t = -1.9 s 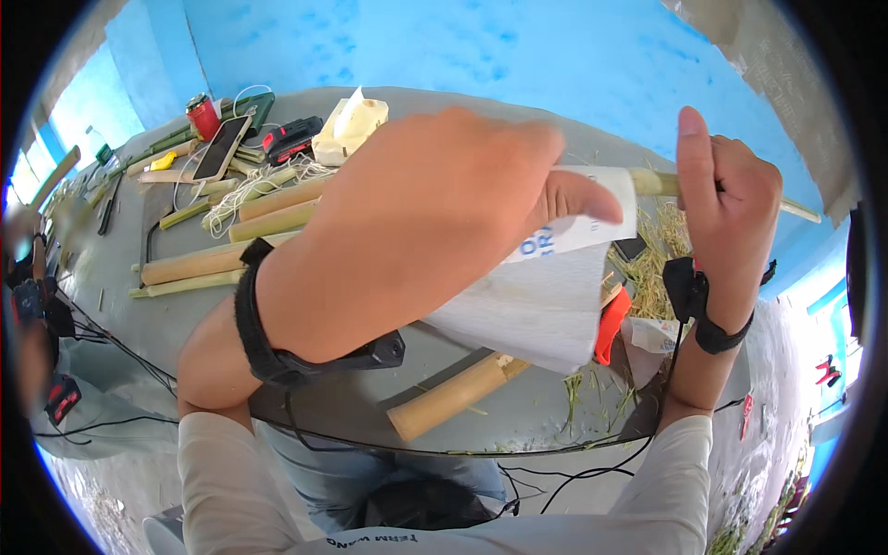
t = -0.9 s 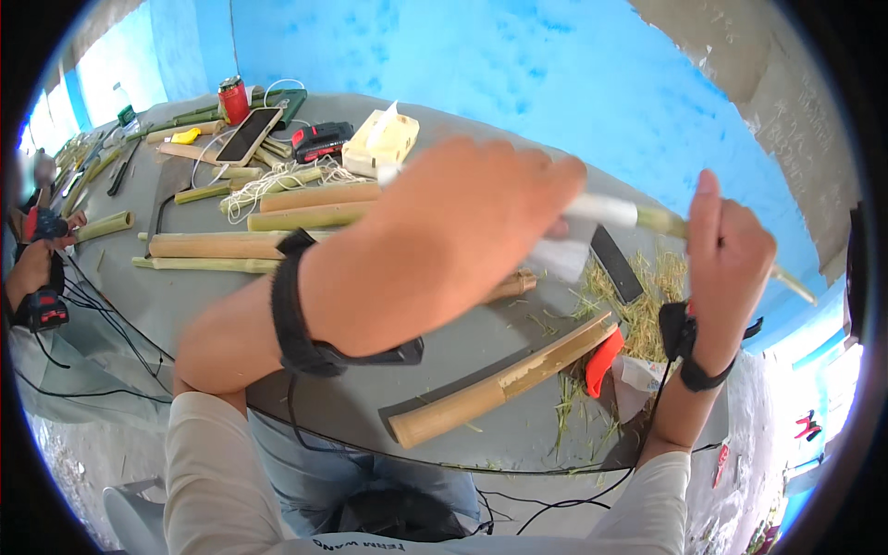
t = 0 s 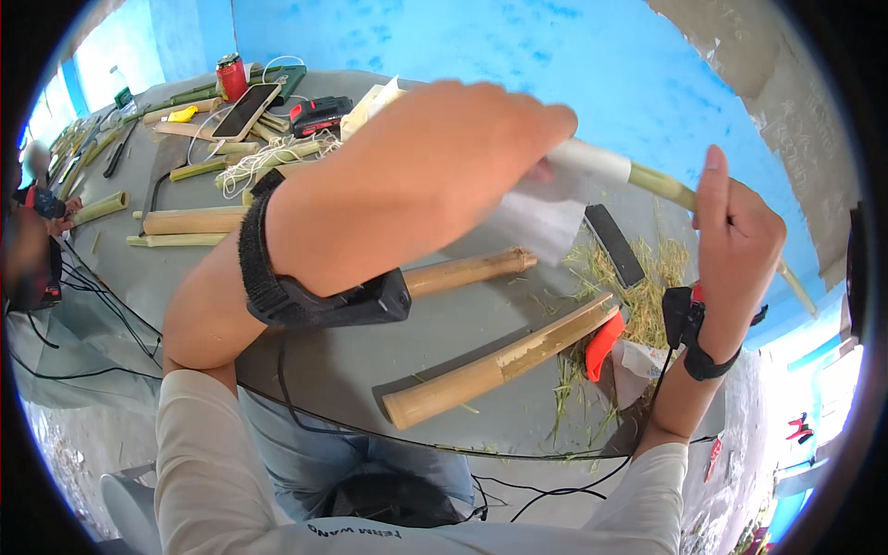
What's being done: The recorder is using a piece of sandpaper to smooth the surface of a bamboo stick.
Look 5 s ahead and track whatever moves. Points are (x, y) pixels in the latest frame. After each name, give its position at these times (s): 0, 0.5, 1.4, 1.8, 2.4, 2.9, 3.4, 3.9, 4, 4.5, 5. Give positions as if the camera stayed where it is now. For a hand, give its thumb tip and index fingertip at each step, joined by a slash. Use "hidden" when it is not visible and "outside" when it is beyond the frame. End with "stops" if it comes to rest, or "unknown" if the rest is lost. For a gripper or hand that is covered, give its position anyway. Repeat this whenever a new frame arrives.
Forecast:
thin green bamboo stick: (640, 176) (604, 139) (611, 142) (606, 164) (633, 210) (656, 186) (639, 147) (647, 117) (650, 121) (658, 122) (654, 115)
white sandpaper sheet: (552, 198) (503, 167) (511, 172) (507, 200) (555, 249) (549, 237) (542, 160) (528, 145) (531, 149) (538, 127) (502, 161)
left hand: (507, 151)/(529, 118) (466, 130)/(490, 96) (492, 144)/(496, 112) (480, 175)/(484, 141) (505, 214)/(506, 177) (609, 154)/(490, 165) (501, 127)/(490, 107) (457, 83)/(478, 65) (449, 92)/(478, 73) (467, 53)/(506, 42) (484, 69)/(475, 62)
right hand: (713, 153)/(714, 214) (716, 146)/(716, 213) (711, 151)/(716, 210) (685, 155)/(696, 206) (678, 155)/(698, 212) (726, 159)/(724, 217) (708, 165)/(726, 203) (715, 167)/(736, 180) (720, 167)/(742, 182) (713, 166)/(715, 194) (716, 155)/(734, 164)

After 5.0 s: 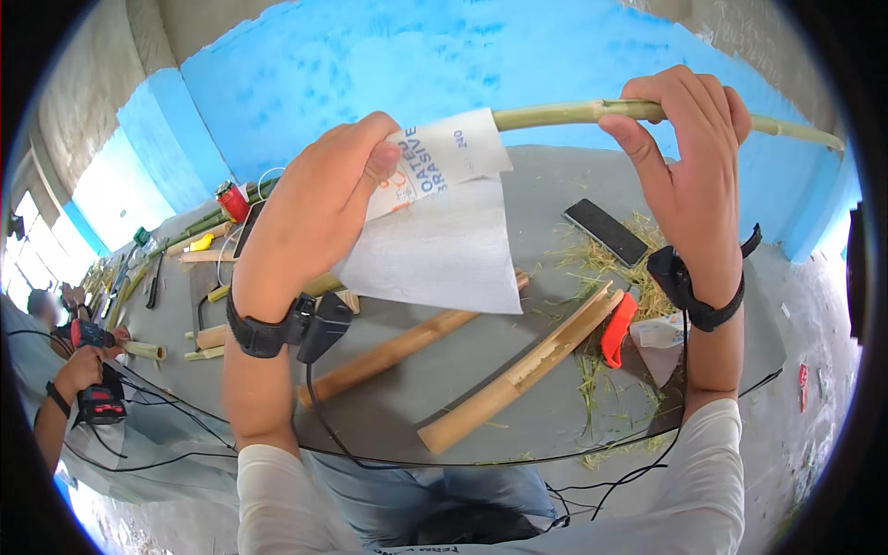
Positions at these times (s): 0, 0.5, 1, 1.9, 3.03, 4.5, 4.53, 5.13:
thin green bamboo stick: (534, 115) (538, 122) (535, 122) (534, 136) (521, 126) (527, 121) (525, 122) (533, 129)
white sandpaper sheet: (437, 215) (453, 199) (451, 192) (454, 185) (451, 183) (457, 180) (454, 181) (460, 199)
left hand: (389, 153)/(387, 147) (382, 165)/(395, 145) (386, 162)/(402, 140) (397, 152)/(408, 138) (396, 159)/(401, 150) (385, 157)/(403, 138) (386, 157)/(404, 138) (395, 165)/(415, 145)
right hand: (606, 114)/(638, 108) (600, 113)/(627, 126) (588, 127)/(619, 133) (592, 132)/(613, 154) (592, 119)/(614, 129) (587, 122)/(618, 114) (586, 123)/(617, 112) (586, 116)/(606, 119)

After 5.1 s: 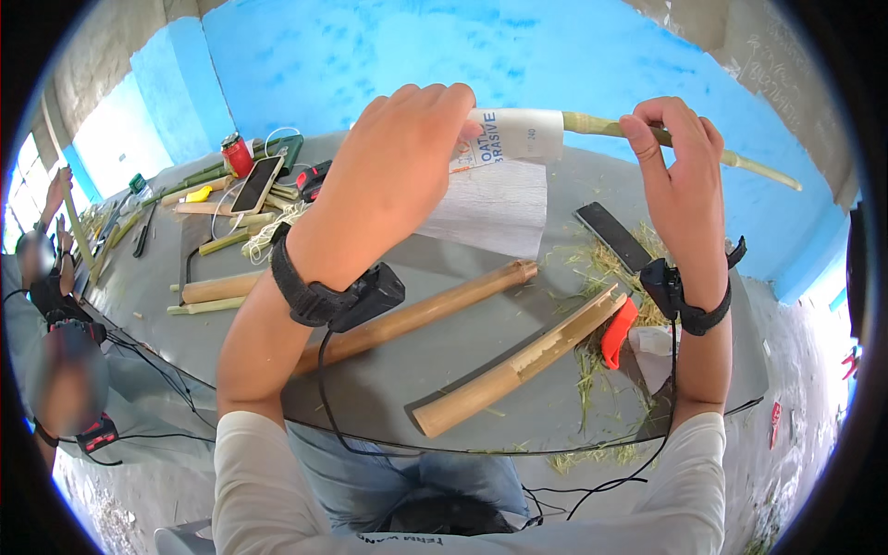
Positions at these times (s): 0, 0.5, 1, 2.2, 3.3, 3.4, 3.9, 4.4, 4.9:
thin green bamboo stick: (577, 122) (592, 129) (571, 91) (628, 126) (604, 89) (607, 100) (594, 107) (619, 135) (601, 141)
white sandpaper sheet: (494, 178) (510, 184) (475, 144) (530, 192) (487, 154) (499, 151) (492, 166) (533, 189) (529, 213)
left hand: (433, 132)/(458, 116) (446, 140)/(469, 123) (410, 107)/(445, 79) (463, 146)/(487, 123) (416, 95)/(427, 59) (428, 108)/(443, 75) (436, 132)/(462, 105) (472, 153)/(486, 136) (466, 151)/(482, 137)
right hand: (628, 120)/(644, 128) (632, 123)/(641, 124) (683, 107)/(686, 116) (666, 115)/(665, 125) (710, 108)/(699, 115) (700, 109)/(689, 117) (669, 116)/(661, 122) (650, 118)/(647, 129) (623, 125)/(626, 133)

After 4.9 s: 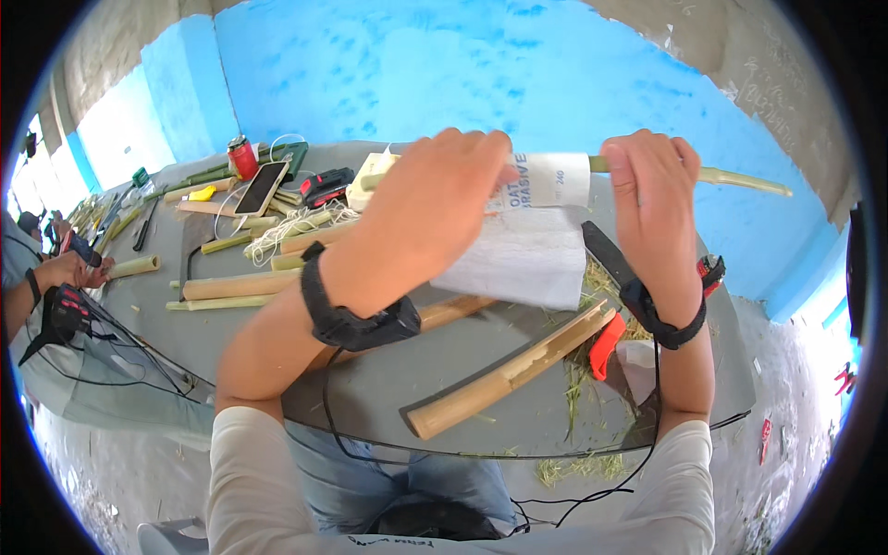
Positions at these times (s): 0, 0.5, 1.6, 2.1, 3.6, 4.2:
thin green bamboo stick: (597, 164) (553, 158) outside (530, 142) (525, 94) (568, 155)
white sandpaper sheet: (527, 229) (478, 210) (373, 75) (437, 186) (426, 175) (480, 230)
left hand: (471, 168)/(486, 156) (455, 164)/(449, 159) (332, 0)/(325, 17) (394, 131)/(397, 118) (413, 90)/(392, 96) (440, 163)/(436, 143)
right hand: (617, 150)/(620, 157) (385, 546)/(359, 532) (565, 456)/(571, 426) (591, 156)/(606, 164) (641, 131)/(650, 139) (633, 147)/(645, 143)

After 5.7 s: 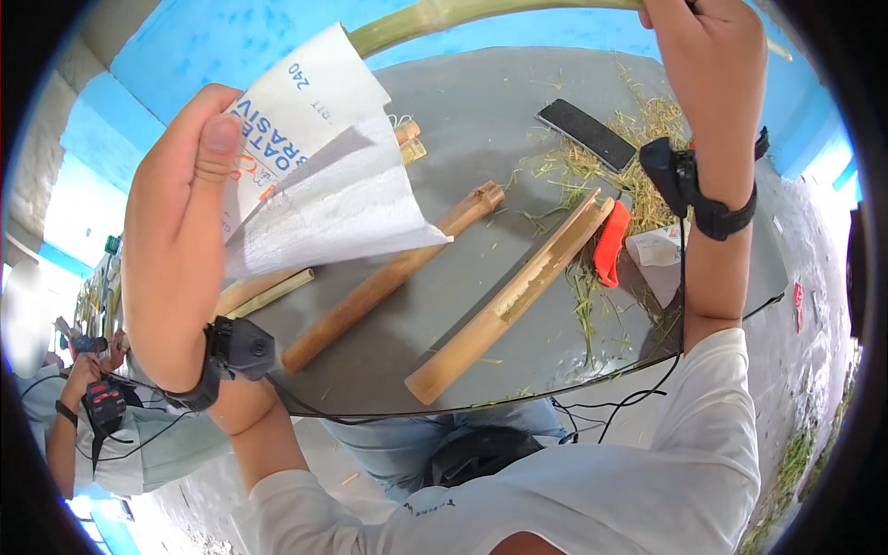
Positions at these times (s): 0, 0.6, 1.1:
thin green bamboo stick: (388, 31) (512, 68) (364, 189)
white sandpaper sheet: (319, 166) (452, 217) (305, 294)
left hand: (245, 115)/(258, 123) (380, 148)/(353, 128) (251, 285)/(244, 264)
right hand: outside/(650, 26) outside/(599, 60) (626, 145)/(619, 98)

